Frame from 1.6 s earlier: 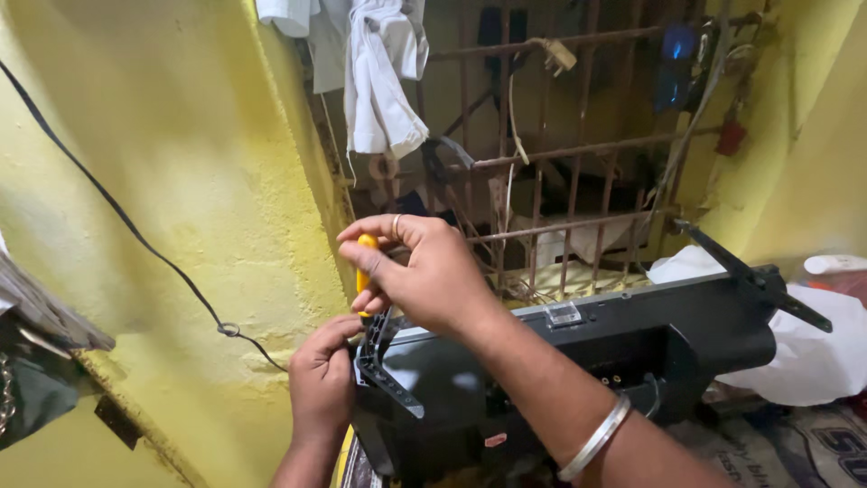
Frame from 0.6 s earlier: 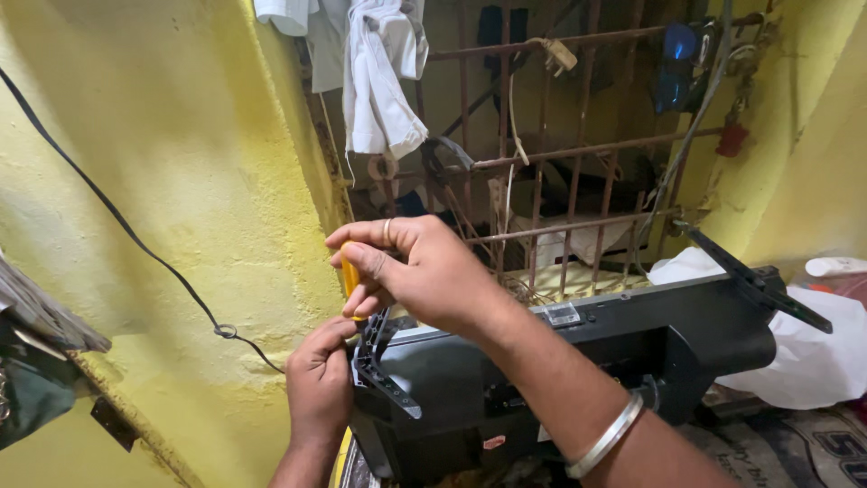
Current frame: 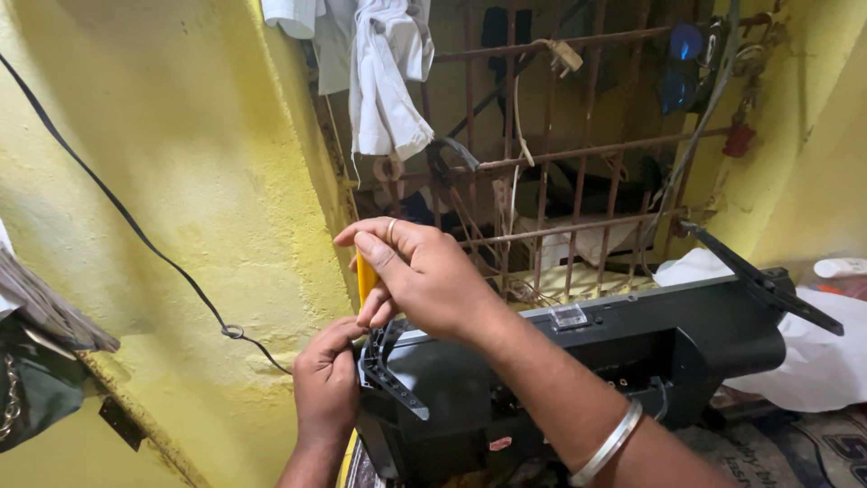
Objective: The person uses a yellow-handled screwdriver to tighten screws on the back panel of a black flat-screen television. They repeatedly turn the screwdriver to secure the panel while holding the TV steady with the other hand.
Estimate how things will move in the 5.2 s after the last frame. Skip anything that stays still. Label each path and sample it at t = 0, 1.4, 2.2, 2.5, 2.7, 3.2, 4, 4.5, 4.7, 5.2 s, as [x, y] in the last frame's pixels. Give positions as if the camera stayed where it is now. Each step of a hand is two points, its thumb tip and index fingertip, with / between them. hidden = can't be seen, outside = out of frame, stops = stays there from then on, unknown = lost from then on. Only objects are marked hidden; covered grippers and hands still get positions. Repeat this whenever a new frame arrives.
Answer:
right hand: [360, 239]/[338, 243] [344, 257]/[348, 241] [358, 253]/[357, 239] [361, 255]/[346, 242] [355, 255]/[361, 248] [349, 255]/[333, 248] [348, 260]/[342, 253] [353, 252]/[333, 245] [353, 252]/[342, 248] [354, 251]/[346, 247]

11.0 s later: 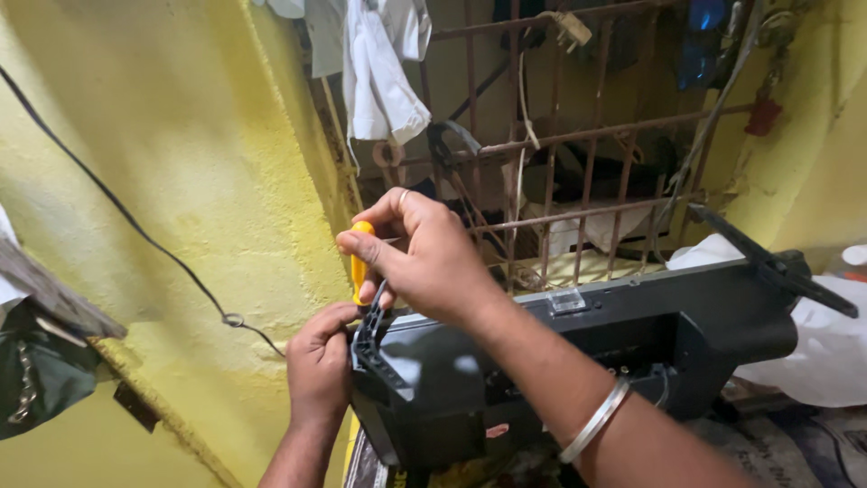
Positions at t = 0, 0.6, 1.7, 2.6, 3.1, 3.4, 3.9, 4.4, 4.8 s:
right hand: [346, 237]/[356, 231] [339, 236]/[337, 231] [347, 234]/[339, 226] [357, 229]/[336, 235] [342, 236]/[343, 234] [369, 225]/[350, 220] [339, 237]/[340, 236] [342, 239]/[350, 233] [351, 234]/[332, 226]

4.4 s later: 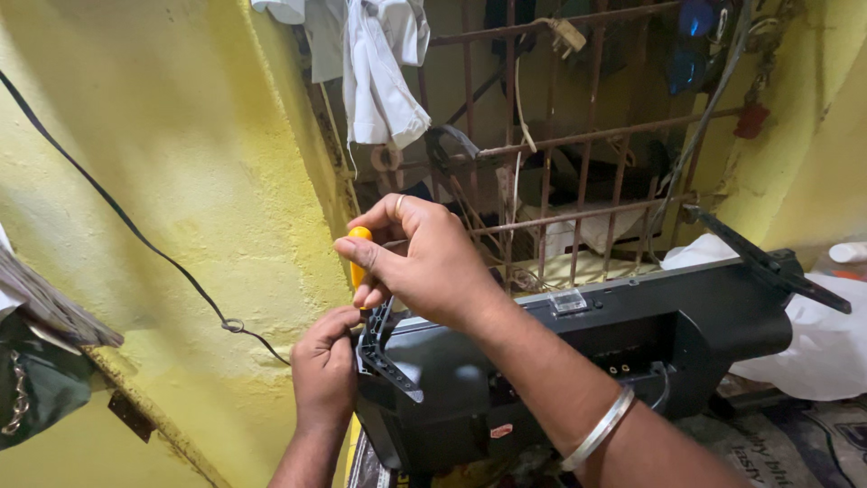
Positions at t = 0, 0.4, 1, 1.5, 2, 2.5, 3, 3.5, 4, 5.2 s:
right hand: [346, 246]/[353, 239] [356, 241]/[336, 232] [342, 247]/[332, 233] [339, 258]/[344, 244] [338, 248]/[323, 244] [345, 242]/[332, 233] [343, 251]/[351, 237] [362, 241]/[363, 239] [365, 233]/[347, 237] [351, 247]/[357, 238]

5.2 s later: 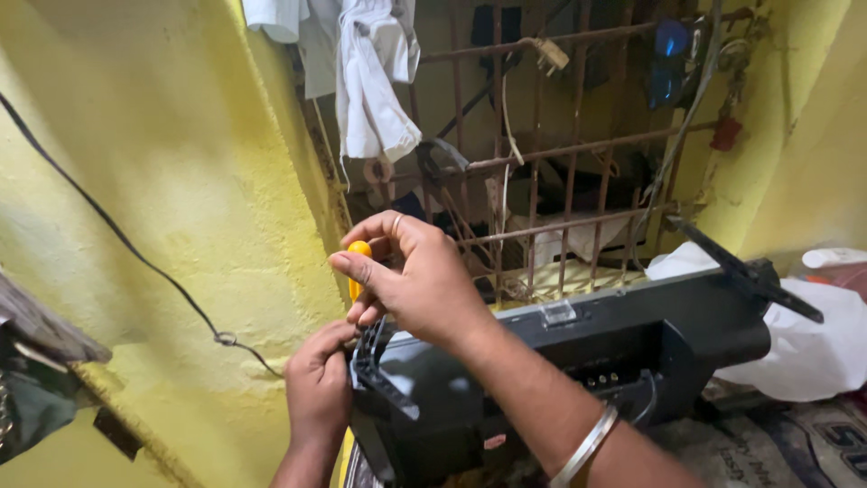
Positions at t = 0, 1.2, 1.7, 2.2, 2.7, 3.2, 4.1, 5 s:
right hand: [341, 260]/[347, 250] [343, 259]/[329, 255] [346, 260]/[338, 251] [343, 263]/[356, 257] [358, 249]/[335, 245] [343, 264]/[342, 248] [354, 247]/[339, 242] [358, 255]/[340, 252]

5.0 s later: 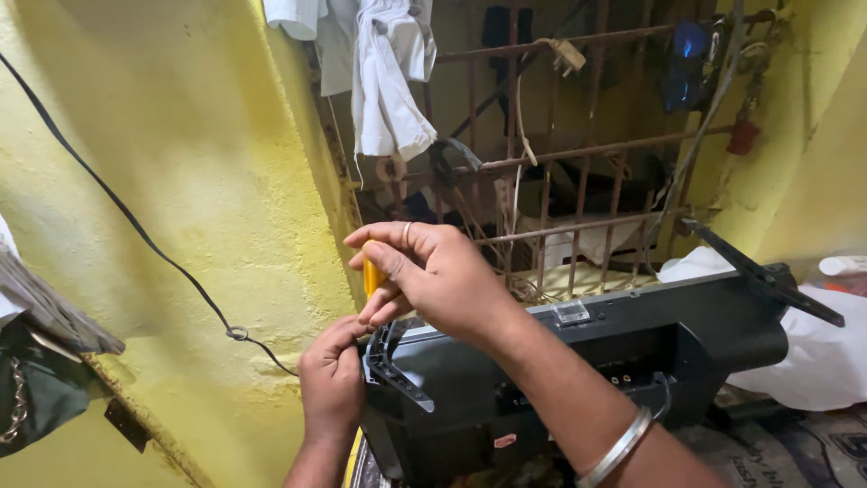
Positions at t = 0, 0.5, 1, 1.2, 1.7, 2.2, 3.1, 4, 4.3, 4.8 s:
yellow-handled screwdriver: [373, 289] [379, 292] [373, 297] [380, 297] [493, 290] [599, 282] [615, 280] [625, 278] [659, 288] [706, 320]
left hand: [347, 343]/[364, 326] [345, 343]/[368, 327] [343, 346]/[361, 326] [343, 347]/[365, 330] [344, 351]/[366, 333] [342, 344]/[365, 331] [348, 318]/[346, 278] [600, 307]/[593, 286] [611, 310]/[596, 283] [620, 310]/[599, 292]
right hand: [375, 249]/[356, 246] [361, 261]/[363, 240] [353, 268]/[358, 251] [367, 275]/[378, 262] [497, 235]/[483, 253] [607, 230]/[586, 255] [617, 223]/[594, 251] [620, 224]/[601, 250] [655, 232]/[629, 258] [701, 285]/[673, 303]

